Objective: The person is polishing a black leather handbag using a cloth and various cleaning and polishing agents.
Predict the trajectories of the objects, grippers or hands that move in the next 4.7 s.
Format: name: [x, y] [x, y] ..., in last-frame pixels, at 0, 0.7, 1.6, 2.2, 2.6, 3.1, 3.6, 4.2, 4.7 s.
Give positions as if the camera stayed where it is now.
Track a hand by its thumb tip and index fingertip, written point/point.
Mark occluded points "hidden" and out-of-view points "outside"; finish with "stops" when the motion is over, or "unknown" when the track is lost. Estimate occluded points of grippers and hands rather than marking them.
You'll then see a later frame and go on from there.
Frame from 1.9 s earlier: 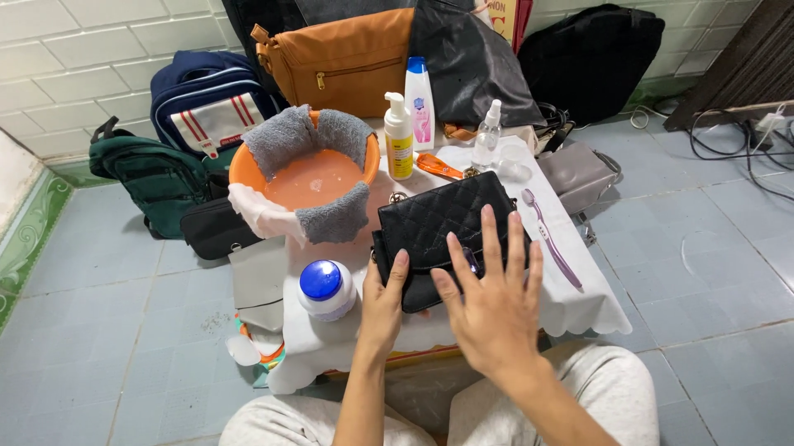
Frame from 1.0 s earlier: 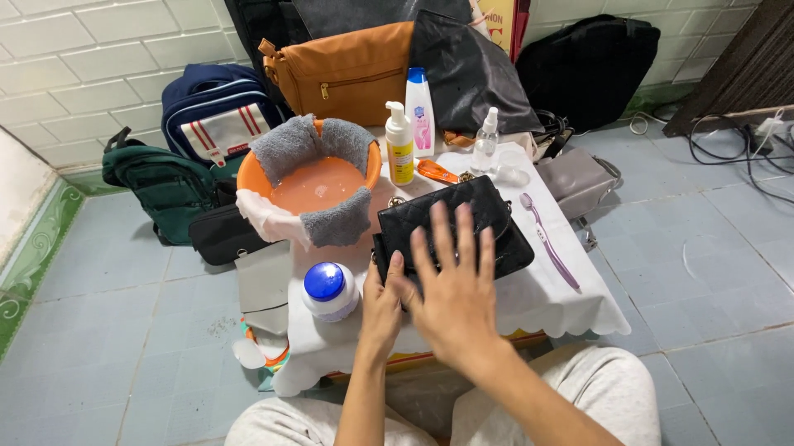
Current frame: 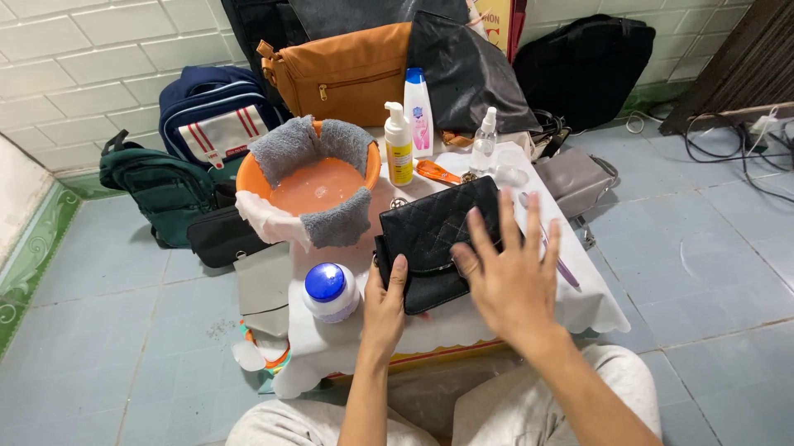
right hand: [456, 250]/[473, 213] [471, 239]/[475, 210] [485, 191]/[489, 163] [455, 227]/[468, 191] [443, 212]/[453, 185] [450, 254]/[479, 212] [422, 266]/[439, 216] [430, 256]/[445, 222] [463, 263]/[459, 232]

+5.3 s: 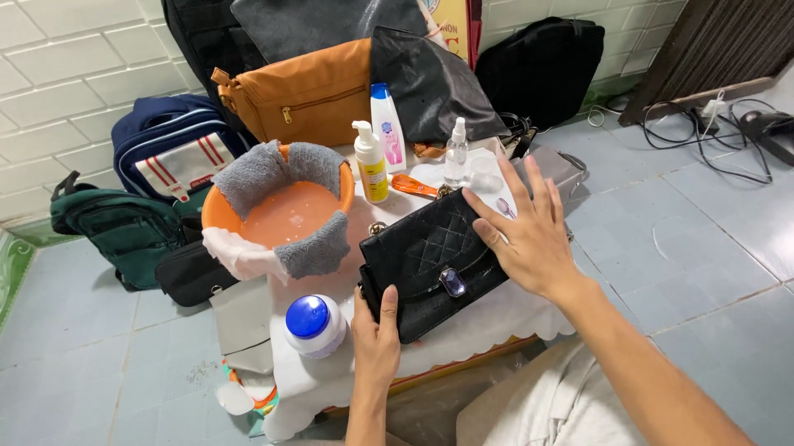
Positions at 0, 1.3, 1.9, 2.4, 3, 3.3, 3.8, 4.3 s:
left hand: [391, 292]/[391, 285] [394, 293]/[392, 286] [390, 293]/[397, 282] [408, 309]/[382, 270] [407, 308]/[398, 281] stops
right hand: [475, 228]/[465, 193] [386, 333]/[428, 273] [415, 287]/[437, 240] [374, 316]/[371, 260] [434, 271]/[467, 222] [385, 315]/[406, 251] [416, 285]/[407, 244] [470, 246]/[464, 212]

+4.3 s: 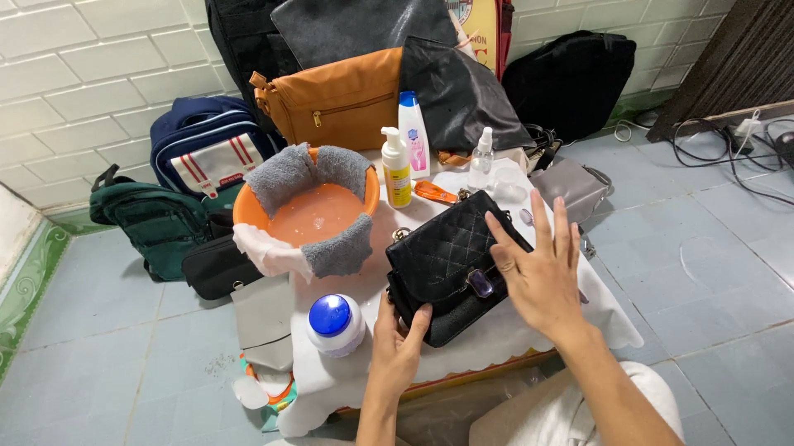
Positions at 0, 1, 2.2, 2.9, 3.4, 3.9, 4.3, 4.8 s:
black quilted leather handbag: [459, 264] [461, 264] [460, 261] [460, 256] [460, 253] [458, 252] [458, 254] [454, 247]
left hand: [426, 311]/[418, 282] [429, 310]/[419, 283] [421, 304]/[411, 277] [405, 283]/[403, 264] [406, 280]/[401, 264] stops
right hand: [494, 254]/[489, 219] [478, 228]/[487, 192] [439, 280]/[442, 237] [405, 313]/[406, 265] [406, 309]/[406, 265] [421, 312]/[420, 265] [417, 295]/[420, 248] [395, 300]/[408, 246]

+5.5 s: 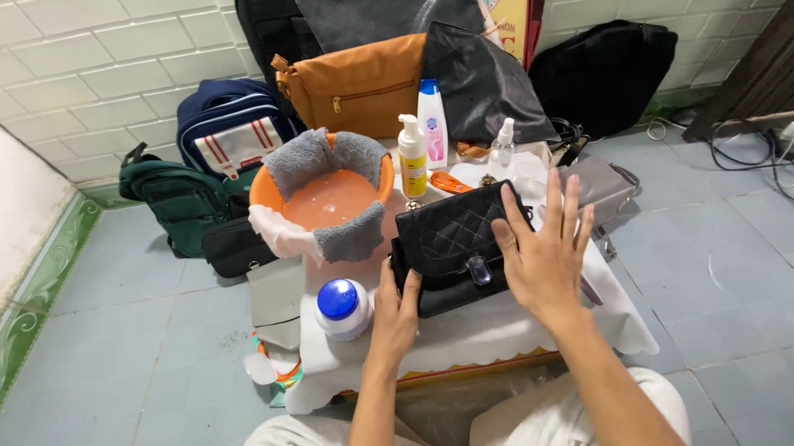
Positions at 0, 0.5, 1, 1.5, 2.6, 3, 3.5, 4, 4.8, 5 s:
right hand: [493, 226]/[504, 188] [478, 237]/[490, 196] [408, 265]/[420, 217] [421, 276]/[433, 229] [493, 255]/[505, 217] [459, 260]/[472, 218] [456, 235]/[469, 202] [470, 256]/[496, 220] [499, 264]/[505, 225] [485, 270]/[489, 232]

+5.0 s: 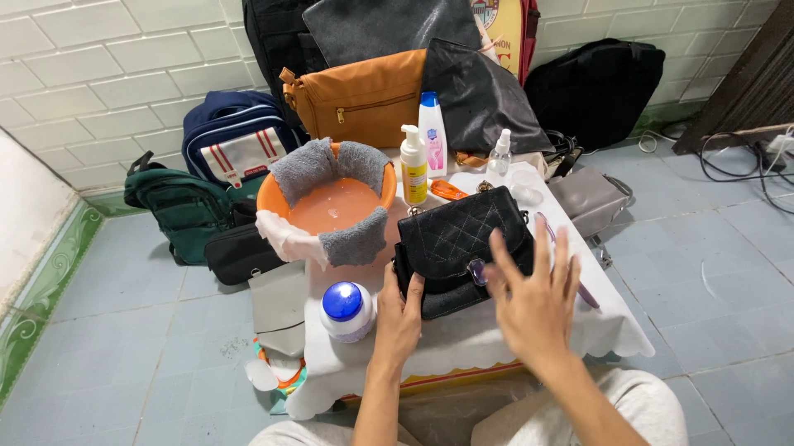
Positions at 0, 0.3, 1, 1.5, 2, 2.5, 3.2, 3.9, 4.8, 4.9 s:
left hand: [419, 274]/[418, 261] [419, 273]/[417, 258] [419, 273]/[418, 261] [418, 274]/[418, 268] [419, 273]/[419, 267] [419, 278]/[415, 263] [424, 283]/[396, 241] [427, 288]/[405, 245] [433, 286]/[405, 246] [435, 288]/[406, 248]
right hand: [485, 269]/[488, 232] [507, 252]/[509, 218] [531, 242]/[511, 250] [522, 272]/[499, 229] [466, 265]/[467, 234] [440, 292]/[441, 245] [535, 264]/[540, 251] [526, 239]/[517, 257] [517, 249]/[533, 272] [527, 248]/[564, 210]

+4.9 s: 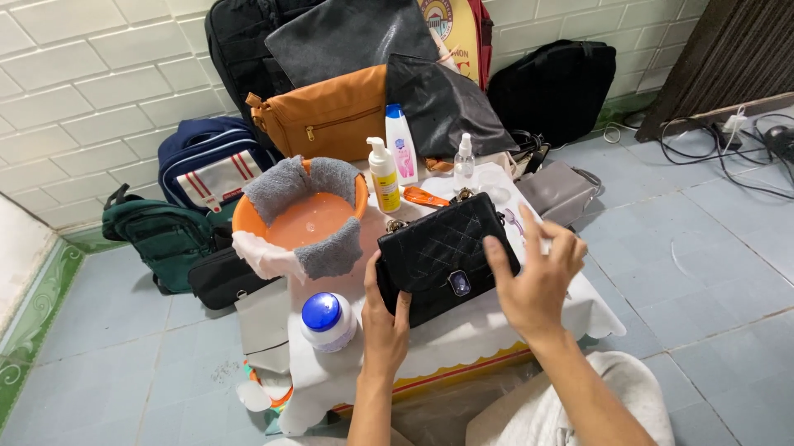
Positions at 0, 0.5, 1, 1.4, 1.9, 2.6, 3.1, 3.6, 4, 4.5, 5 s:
right hand: [489, 242]/[521, 203] [438, 296]/[432, 246] [438, 278]/[451, 225] [429, 289]/[431, 240] [396, 312]/[397, 265] [401, 294]/[399, 249] [406, 292]/[426, 239] [439, 280]/[456, 232] [396, 330]/[395, 280] [397, 316]/[428, 269] [387, 307]/[418, 255]

